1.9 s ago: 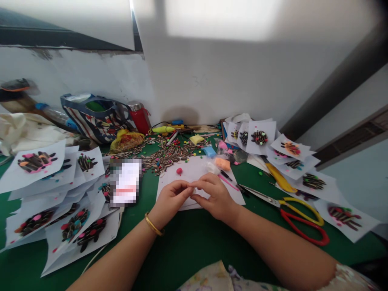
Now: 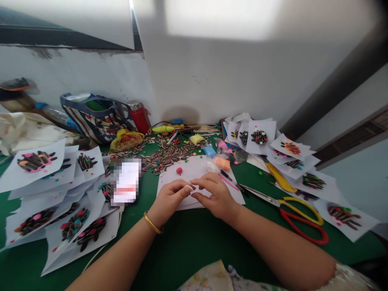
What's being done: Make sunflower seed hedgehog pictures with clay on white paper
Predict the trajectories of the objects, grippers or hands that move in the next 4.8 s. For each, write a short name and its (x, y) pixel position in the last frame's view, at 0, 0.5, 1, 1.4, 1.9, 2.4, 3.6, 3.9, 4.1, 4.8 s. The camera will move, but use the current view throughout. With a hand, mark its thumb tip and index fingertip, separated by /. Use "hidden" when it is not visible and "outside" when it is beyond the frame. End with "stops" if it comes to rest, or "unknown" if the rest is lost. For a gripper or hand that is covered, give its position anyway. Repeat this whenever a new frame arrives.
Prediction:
small piece of white clay: (191, 188) (191, 188) (194, 187) (194, 185) (194, 188) (192, 187) (188, 195) stops
left hand: (192, 188)/(194, 192) (194, 189)/(194, 195) (194, 189)/(191, 191) (192, 187)/(190, 189) (193, 188)/(192, 189) (191, 186)/(190, 187) (186, 193)/(186, 192) (185, 193)/(185, 194) (186, 193)/(185, 195) (186, 195)/(187, 192)
right hand: (194, 194)/(190, 184) (194, 192)/(191, 187) (196, 188)/(193, 187) (197, 187)/(195, 186) (192, 193)/(194, 192) (195, 189)/(195, 191) (198, 188)/(191, 185) (198, 189)/(191, 188) (197, 192)/(187, 190) (196, 195)/(186, 192)

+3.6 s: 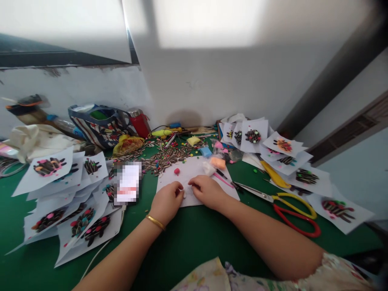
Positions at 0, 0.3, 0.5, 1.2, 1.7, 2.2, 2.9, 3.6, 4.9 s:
left hand: (182, 191)/(183, 191) (182, 192)/(182, 193) (182, 192)/(182, 194) (183, 194)/(184, 191) (183, 194)/(184, 191) (183, 194)/(184, 192) (181, 195)/(183, 195) (182, 197)/(185, 193) (184, 204)/(184, 190)
right hand: (194, 187)/(188, 185) (194, 188)/(187, 187) (193, 190)/(184, 189) (192, 194)/(183, 191) (192, 191)/(184, 189) (192, 192)/(184, 189) (192, 194)/(183, 189) (193, 193)/(185, 192) (195, 196)/(189, 183)

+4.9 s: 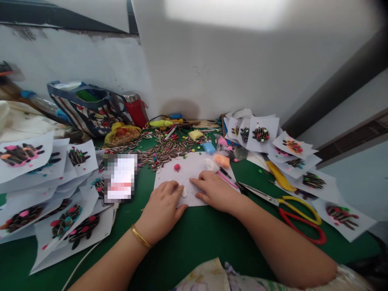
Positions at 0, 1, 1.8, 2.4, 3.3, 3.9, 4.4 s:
left hand: (184, 204)/(185, 189) (185, 205)/(186, 190) (186, 210)/(186, 191) (189, 215)/(188, 191) (183, 207)/(184, 189) (185, 212)/(186, 191) (186, 208)/(185, 188)
right hand: (197, 195)/(190, 181) (196, 193)/(185, 188) (198, 191)/(187, 183) (200, 193)/(188, 186) (197, 199)/(186, 194) (198, 200)/(186, 192) (199, 198)/(187, 190)

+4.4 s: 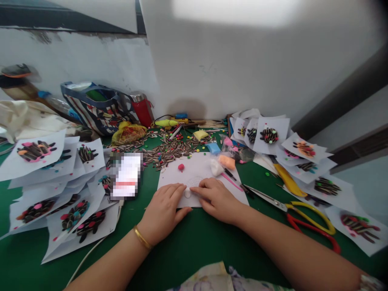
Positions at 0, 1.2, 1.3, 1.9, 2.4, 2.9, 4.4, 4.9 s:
left hand: (189, 208)/(188, 188) (188, 195)/(184, 191) (187, 194)/(184, 191) (180, 197)/(186, 194) (181, 198)/(186, 195) (181, 200)/(189, 195) stops
right hand: (202, 199)/(190, 190) (203, 200)/(189, 196) (203, 200)/(189, 196) (202, 203)/(188, 196) (197, 204)/(185, 196) (199, 200)/(189, 195) stops

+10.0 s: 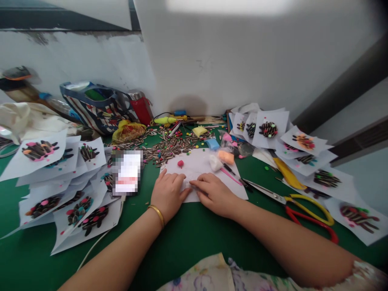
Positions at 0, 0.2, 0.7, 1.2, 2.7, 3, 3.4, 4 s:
left hand: (189, 188)/(186, 181) (187, 184)/(185, 177) (188, 191)/(186, 177) (183, 190)/(183, 179) (178, 195)/(187, 190) (177, 197)/(187, 192) (179, 197)/(187, 189) (180, 198)/(187, 190)

